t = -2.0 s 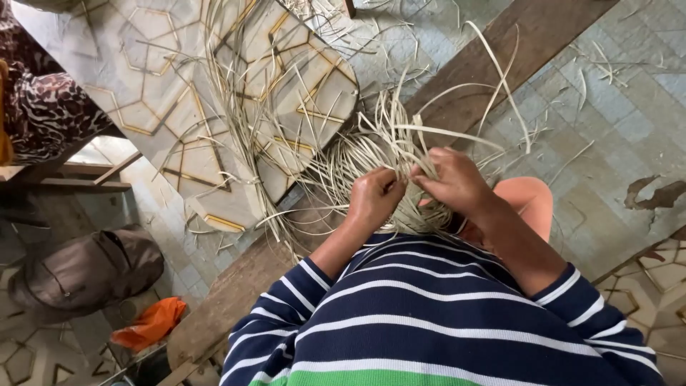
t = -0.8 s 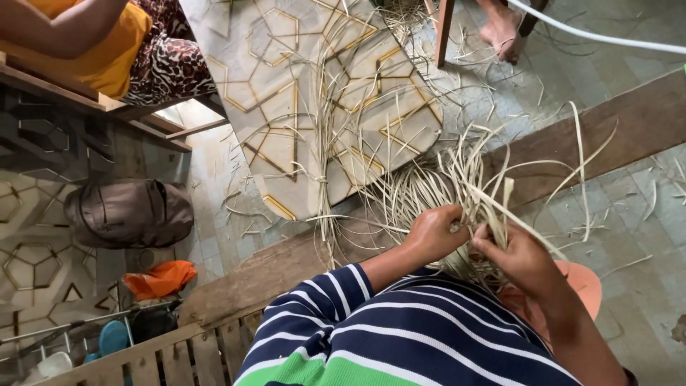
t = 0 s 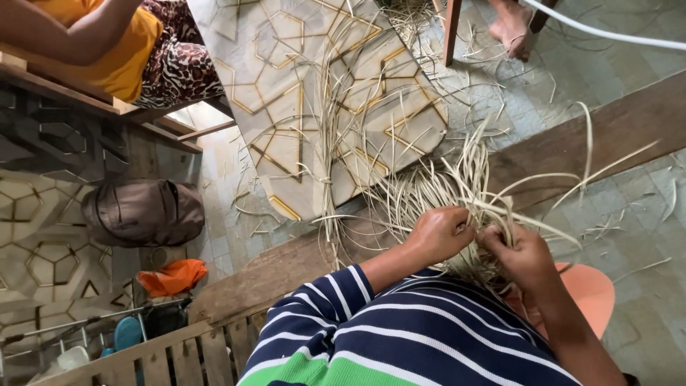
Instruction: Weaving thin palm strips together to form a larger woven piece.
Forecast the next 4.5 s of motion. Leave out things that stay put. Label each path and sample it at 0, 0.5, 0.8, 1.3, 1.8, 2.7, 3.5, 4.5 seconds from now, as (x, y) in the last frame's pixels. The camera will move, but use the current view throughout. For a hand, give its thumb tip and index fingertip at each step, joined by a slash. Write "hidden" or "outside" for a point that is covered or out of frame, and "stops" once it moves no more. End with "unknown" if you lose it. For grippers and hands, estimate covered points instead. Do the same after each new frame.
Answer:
partly woven palm piece with loose ends: (475, 234) (474, 239) (477, 240) (471, 240) (476, 240) (464, 242) (459, 238) (446, 231)
tied bundle of palm strips: (326, 145) (326, 145) (326, 145) (326, 145) (326, 145) (326, 145) (326, 145) (317, 157)
left hand: (474, 234)/(457, 235) (476, 244)/(466, 234) (468, 235)/(461, 235) (482, 232)/(470, 235) (478, 230)/(466, 231) (458, 241)/(459, 240) (468, 216)/(463, 193) (317, 175)/(310, 177)
right hand: (480, 234)/(484, 244) (497, 231)/(494, 237) (489, 237)/(501, 223) (482, 234)/(486, 231) (504, 242)/(515, 237) (472, 271)/(475, 256) (461, 264)/(471, 273) (464, 239)/(465, 237)

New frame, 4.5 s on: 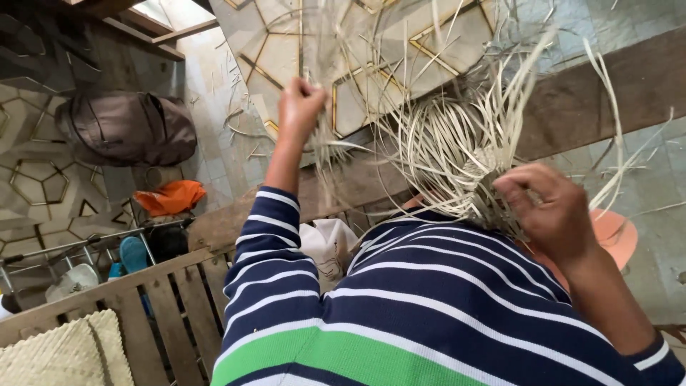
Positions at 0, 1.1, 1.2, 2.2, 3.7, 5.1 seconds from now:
partly woven palm piece with loose ends: (477, 177) (486, 152) (486, 152) (486, 152) (486, 152) (499, 185)
tied bundle of palm strips: (319, 70) (347, 64) (353, 66) (357, 55) (367, 55) (367, 55)
single thin palm strip: hidden hidden hidden hidden (637, 200) (654, 157)
left hand: (319, 96)/(312, 97) (352, 85)/(349, 90) (357, 88)/(354, 93) (370, 99)/(360, 72) (526, 171)/(524, 177) (488, 171)/(496, 169)
right hand: (500, 189)/(500, 186) (407, 173)/(403, 168) (403, 169)/(405, 163) unknown

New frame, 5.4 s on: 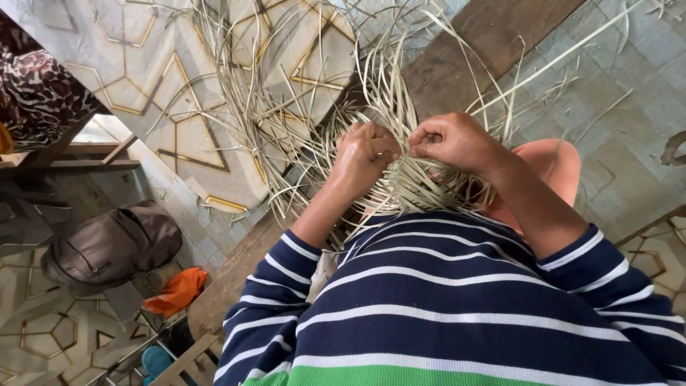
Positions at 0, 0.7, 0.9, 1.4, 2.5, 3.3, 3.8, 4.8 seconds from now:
partly woven palm piece with loose ends: (409, 172) (414, 176) (415, 175) (417, 176) (420, 177) stops
single thin palm strip: (514, 88) (518, 94) (522, 100) (518, 109) (511, 131) (493, 125) (482, 95) (450, 133)
left hand: (397, 159)/(399, 153) (408, 172)/(409, 166) (408, 171)/(410, 165) (408, 173)/(410, 168) (414, 173)/(418, 162) (417, 167)/(416, 166) (422, 166)/(420, 157) (422, 159)/(416, 163)
right hand: (412, 157)/(412, 147) (413, 162)/(416, 153) (419, 159)/(421, 151) (405, 160)/(407, 154) (434, 174)/(436, 168) (432, 158)/(433, 153) (418, 157)/(424, 150) (424, 157)/(428, 150)

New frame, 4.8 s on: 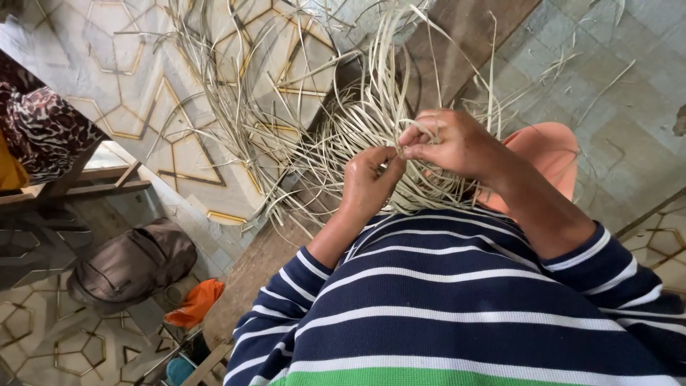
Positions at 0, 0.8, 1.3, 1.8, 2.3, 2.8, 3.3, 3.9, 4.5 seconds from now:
partly woven palm piece with loose ends: (409, 172) (408, 170) (407, 168) (408, 173) (409, 169) (411, 169) (409, 166) (403, 161) (407, 145)
tied bundle of palm strips: (230, 131) (230, 131) (230, 131) (230, 131) (230, 131) (230, 131) (230, 131) (230, 131) (237, 147)
single thin palm strip: (429, 131) (449, 87) (479, 91) (499, 92) hidden hidden hidden hidden hidden
left hand: (405, 159)/(400, 163) (406, 165)/(405, 166) (401, 162)/(400, 163) (399, 162)/(391, 173) (409, 156)/(399, 164) (404, 152)/(394, 166) (399, 151)/(391, 159) (364, 111)/(364, 117) (254, 155)/(244, 166)
right hand: (404, 157)/(408, 150) (410, 178)/(408, 172) (411, 174)/(414, 170) (523, 35)/outside (409, 154)/(413, 150) (415, 158)/(420, 153) (419, 186)/(419, 189) (404, 206)/(415, 204) (407, 157)/(414, 135)

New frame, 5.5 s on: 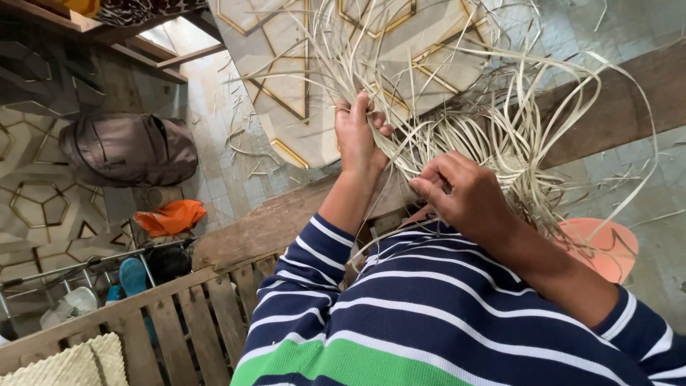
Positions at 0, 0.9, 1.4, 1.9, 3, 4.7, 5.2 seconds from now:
tied bundle of palm strips: (356, 94) (360, 94) (346, 96) (326, 84) (368, 69) stops
single thin palm strip: hidden (449, 170) (590, 174) (673, 176) (639, 254) (557, 169) (603, 210)
left hand: (364, 94)/(357, 102) (367, 101)/(363, 109) (353, 111)/(347, 109) (335, 103)/(321, 98) (566, 212)/(564, 215) (508, 40)/(504, 36) (577, 199)/(583, 208)
right hand: (412, 180)/(421, 180) (482, 184)/(481, 182) unknown

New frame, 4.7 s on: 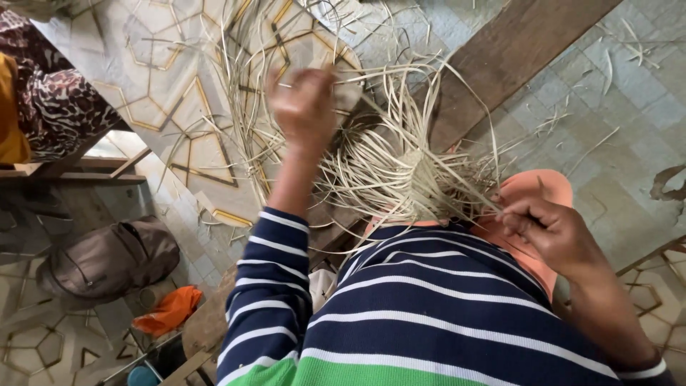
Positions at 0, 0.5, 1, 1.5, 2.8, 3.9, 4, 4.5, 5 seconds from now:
tied bundle of palm strips: (241, 129) (241, 129) (241, 129) (241, 129) (241, 129) (203, 94) (226, 121) stops
single thin palm strip: (429, 153) (475, 175) (479, 153) (452, 159) (466, 148) (597, 187) (596, 186) (455, 165) (487, 139)
left hand: (334, 71)/(332, 67) (450, 173)/(461, 179) (394, 159)/(399, 158) (438, 166)/(445, 167) (341, 127)/(341, 142) (254, 100)/(253, 84) (256, 99)/(252, 76) (422, 177)/(424, 169) (337, 169)/(337, 169)
right hand: (507, 219)/(503, 220) (485, 183)/(482, 183) (568, 160)/(561, 154) (490, 150)/(488, 137) (568, 168)/(559, 170) (624, 162)/(626, 167) (624, 162)/(626, 167) (489, 157)/(487, 169) (645, 116)/(632, 125)

